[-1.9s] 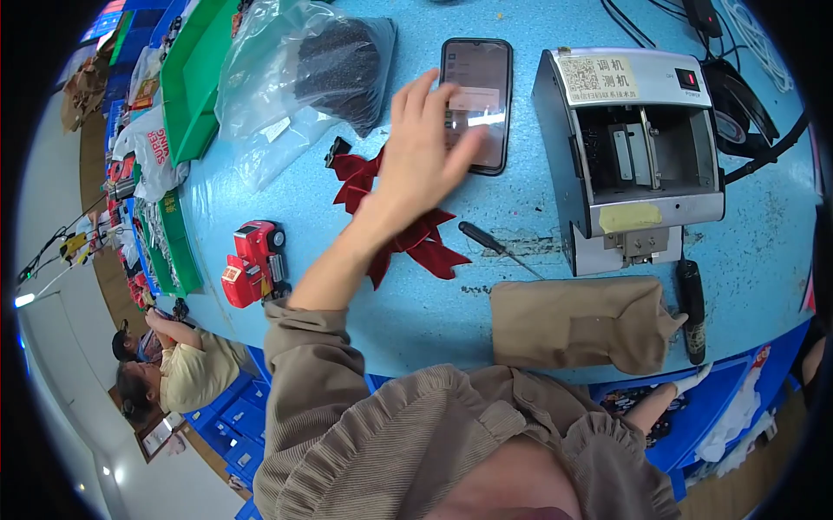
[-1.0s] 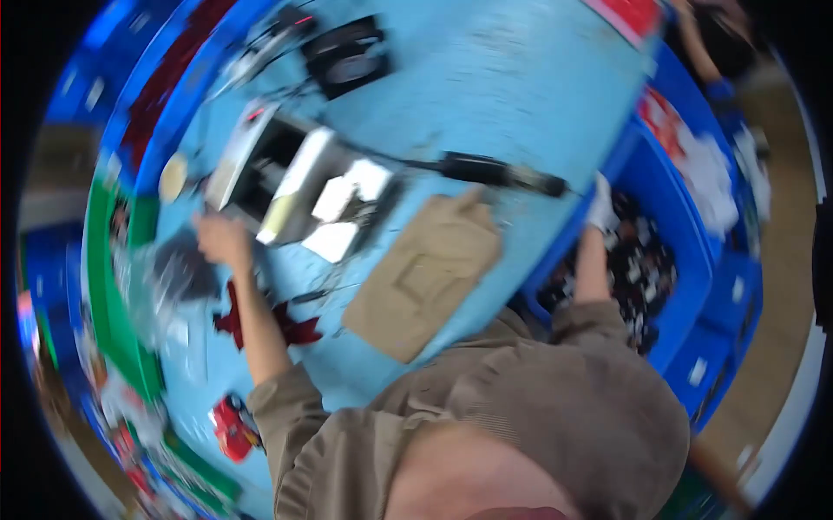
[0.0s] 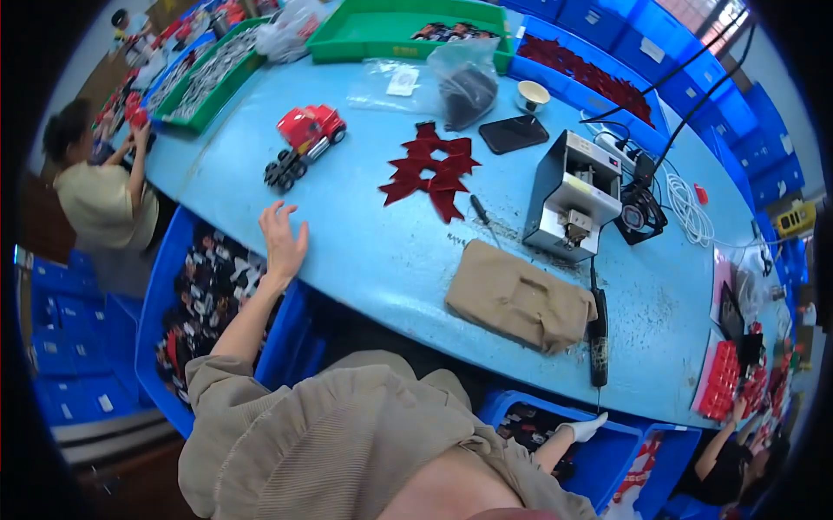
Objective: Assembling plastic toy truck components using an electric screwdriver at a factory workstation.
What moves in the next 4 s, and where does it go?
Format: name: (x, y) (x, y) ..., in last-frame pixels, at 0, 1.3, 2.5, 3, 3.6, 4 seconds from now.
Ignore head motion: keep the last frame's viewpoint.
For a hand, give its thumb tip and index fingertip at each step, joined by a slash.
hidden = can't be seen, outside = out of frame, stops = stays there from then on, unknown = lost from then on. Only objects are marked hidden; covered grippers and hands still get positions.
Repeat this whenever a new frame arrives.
left hand: (301, 226)/(293, 210) (464, 170)/(452, 141) (453, 335)/(437, 327) (458, 325)/(438, 321) stops
right hand: (608, 409)/(596, 414) (615, 417)/(610, 402) (542, 421)/(538, 419) (504, 419)/(507, 417) stops

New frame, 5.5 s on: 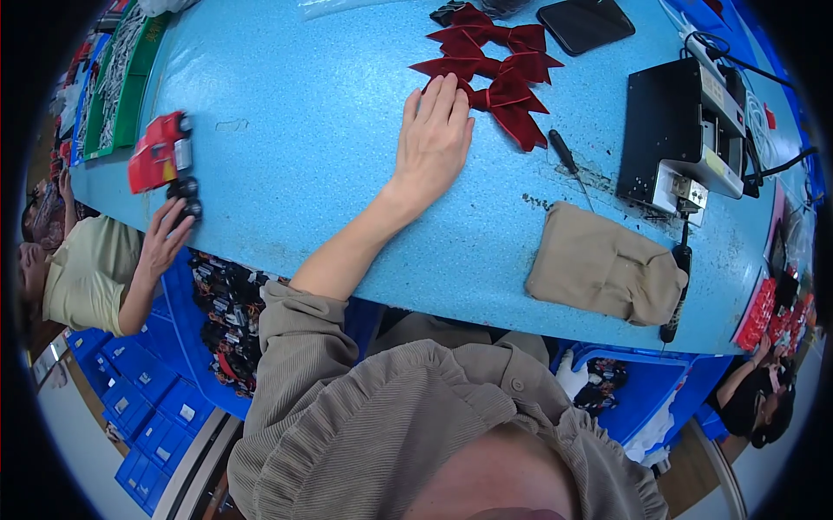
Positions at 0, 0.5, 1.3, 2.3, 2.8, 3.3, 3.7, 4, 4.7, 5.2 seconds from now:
red toy truck cab shell: hidden hidden (728, 320) (734, 350) (722, 347) (679, 330) (665, 310) (678, 324) (658, 295) (658, 295)
black wheeled toy truck chassis: hidden hidden hidden hidden hidden hidden hidden hidden (648, 404) (616, 338)
left hand: (467, 121)/(465, 93) (446, 108)/(442, 76) (431, 120)/(437, 114) (431, 252)/(438, 251) (665, 344)/(708, 320) (639, 301)/(668, 270) (627, 303)/(655, 261) (640, 313)/(681, 281) (581, 434)/(590, 418) (608, 282)/(625, 275)
right hand: (570, 352)/(572, 349) (571, 352)/(574, 348) (570, 352)/(573, 348) (721, 320)/(729, 304) (723, 362)/(751, 349) (583, 367)/(596, 380) (564, 365)/(581, 367) (577, 399)/(582, 392) (658, 434)/(659, 409) (657, 356)/(640, 355)

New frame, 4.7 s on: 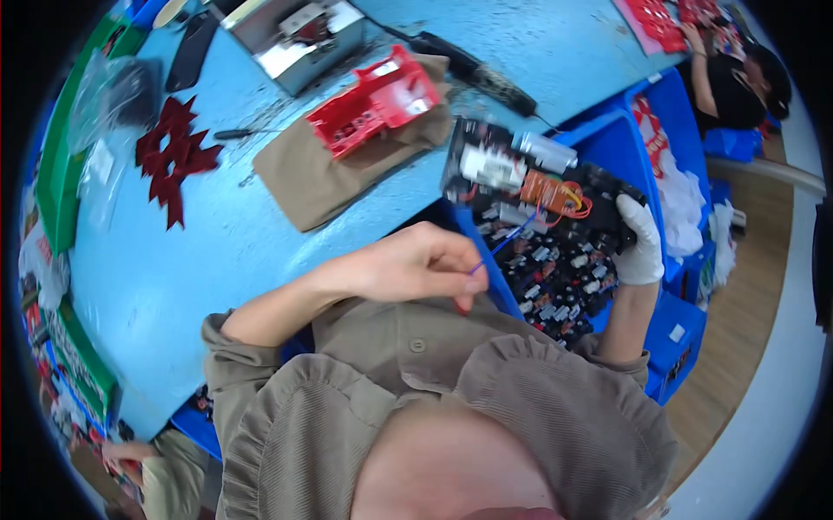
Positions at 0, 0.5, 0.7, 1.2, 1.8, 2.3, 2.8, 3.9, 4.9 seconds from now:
black electric screwdriver: (476, 74) (476, 74) (476, 74) (538, 42) outside outside outside (418, 89) outside
red toy truck cab shell: (375, 103) (375, 103) (374, 103) (389, 104) (411, 103) (408, 104) (427, 97) (383, 99) (347, 117)
black wheeled toy truck chassis: (540, 186) (432, 173) (421, 177) stops
left hand: (469, 297)/(480, 269) (268, 171)/(274, 149) (304, 140)/(310, 114) (348, 109)/(350, 99) (362, 124)/(362, 118) (367, 124)/(369, 114) (397, 109)/(394, 103) (366, 116)/(370, 105) (359, 161)/(346, 104)
right hand: (626, 200)/(602, 176) (526, 134)/(502, 155) (534, 101)/(521, 105) (520, 43)/(530, 25) outside outside outside (423, 68)/(406, 27) outside

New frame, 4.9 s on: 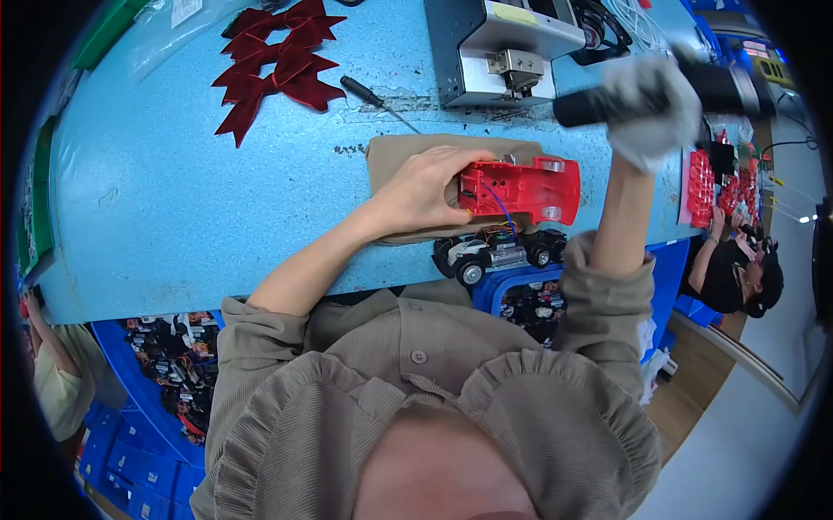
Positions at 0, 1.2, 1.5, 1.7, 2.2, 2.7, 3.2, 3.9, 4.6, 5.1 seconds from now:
black electric screwdriver: (657, 96) (648, 213) (652, 173) (616, 147) (605, 168) (597, 182) stops
red toy truck cab shell: (518, 190) (515, 194) (500, 206) (515, 199) (493, 210) (513, 334) (219, 255) (51, 190) stops
black wheeled toy truck chassis: (498, 253) (498, 253) (498, 253) (498, 253) (498, 253) (498, 253) (288, 255) (70, 181) stops
red toy truck cab shell: hidden hidden hidden hidden hidden hidden (697, 255) (680, 216) (596, 206) (530, 186)
left hand: (471, 211)/(499, 159) (481, 208)/(504, 156) (499, 217)/(517, 164) (505, 200)/(514, 154) (508, 205)/(523, 152) (489, 250)/(508, 204) (252, 242)/(253, 230) (276, 203)/(299, 153) (527, 192)/(591, 157) (498, 210)/(561, 168)
right hand: (693, 90)/(675, 89) (645, 203)/(673, 167) (616, 156)/(614, 169) (617, 168)/(618, 135) (615, 162)/(634, 121) (574, 232)/(570, 224) (338, 303)/(322, 300) (658, 190)/(661, 179) (601, 321)/(615, 325) (556, 349)/(553, 353)

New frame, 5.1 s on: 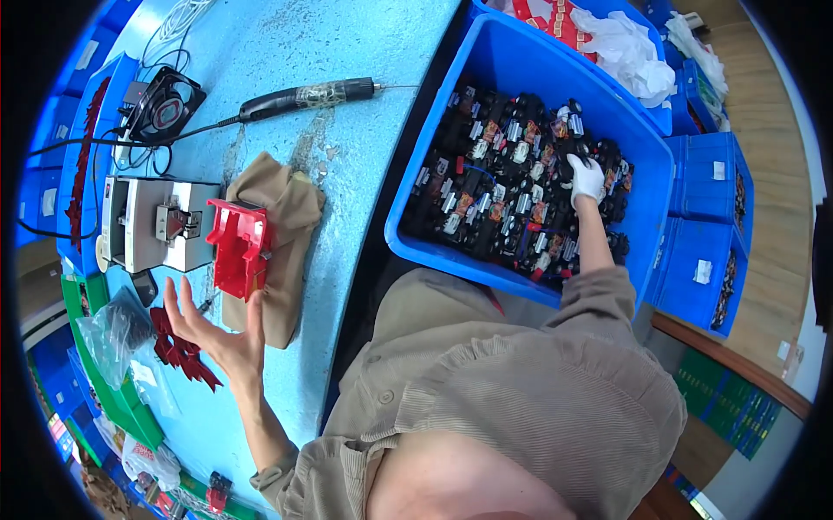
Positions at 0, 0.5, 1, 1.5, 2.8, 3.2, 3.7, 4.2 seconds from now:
black electric screwdriver: (307, 97) (307, 97) (307, 97) (307, 97) (85, 229) (125, 190) (113, 217) (184, 250)
red toy truck cab shell: (239, 248) (239, 248) (239, 248) (239, 248) (263, 216) (258, 211) (259, 217) (253, 219)
black wheeled toy truck chassis: (573, 146) (400, 330) (343, 354) (313, 277) stops
left hand: (248, 290)/(185, 276) (313, 293)/(264, 259) (307, 354)/(306, 341) (229, 335)/(223, 329) (258, 257)/(255, 246) (254, 250)/(251, 242) stops
right hand: (569, 154)/(576, 156) (508, 249)/(480, 237) (371, 283)/(376, 280) (344, 179)/(375, 204) (79, 195)/(95, 191) (121, 187)/(123, 183) (101, 193)/(119, 189) (178, 216)/(158, 184)

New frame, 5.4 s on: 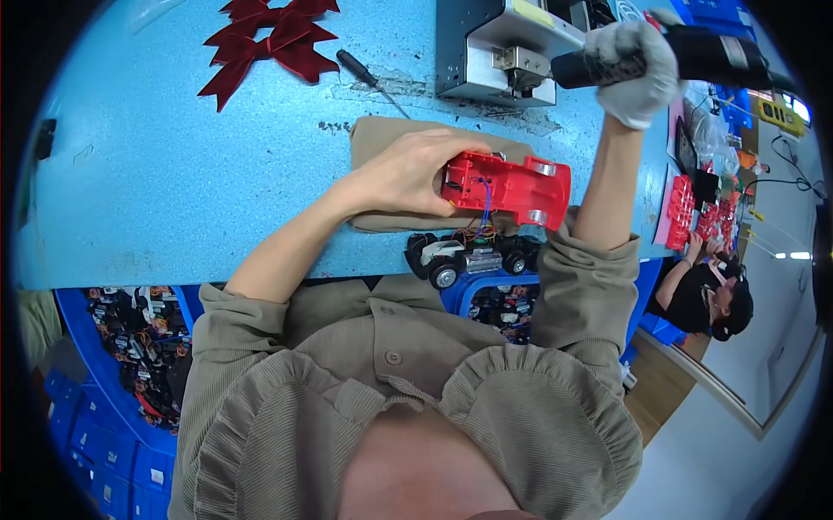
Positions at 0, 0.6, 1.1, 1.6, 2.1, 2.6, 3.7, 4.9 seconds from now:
black electric screwdriver: (661, 60) (632, 214) (627, 213) (626, 224) (623, 202) (593, 216) (573, 198) (573, 198)
red toy truck cab shell: (506, 187) (505, 187) (489, 184) (497, 187) (476, 173) (495, 214) (213, 253) hidden
black wheeled toy truck chassis: (472, 257) (472, 257) (472, 257) (472, 257) (472, 257) (472, 257) (285, 256) (50, 179)
left hand: (453, 202)/(486, 151) (452, 198)/(488, 149) (453, 201)/(486, 151) (452, 202)/(488, 151) (471, 212)/(494, 147) (463, 201)/(494, 150) (242, 269)/(262, 228) (222, 228)/(226, 205)
right hand: (671, 48)/(646, 39) (650, 208)/(670, 173) (601, 192)/(618, 161) (637, 215)/(608, 209) (596, 177)/(607, 172) (550, 216)/(558, 195) (295, 289)/(285, 282) (647, 185)/(648, 185)

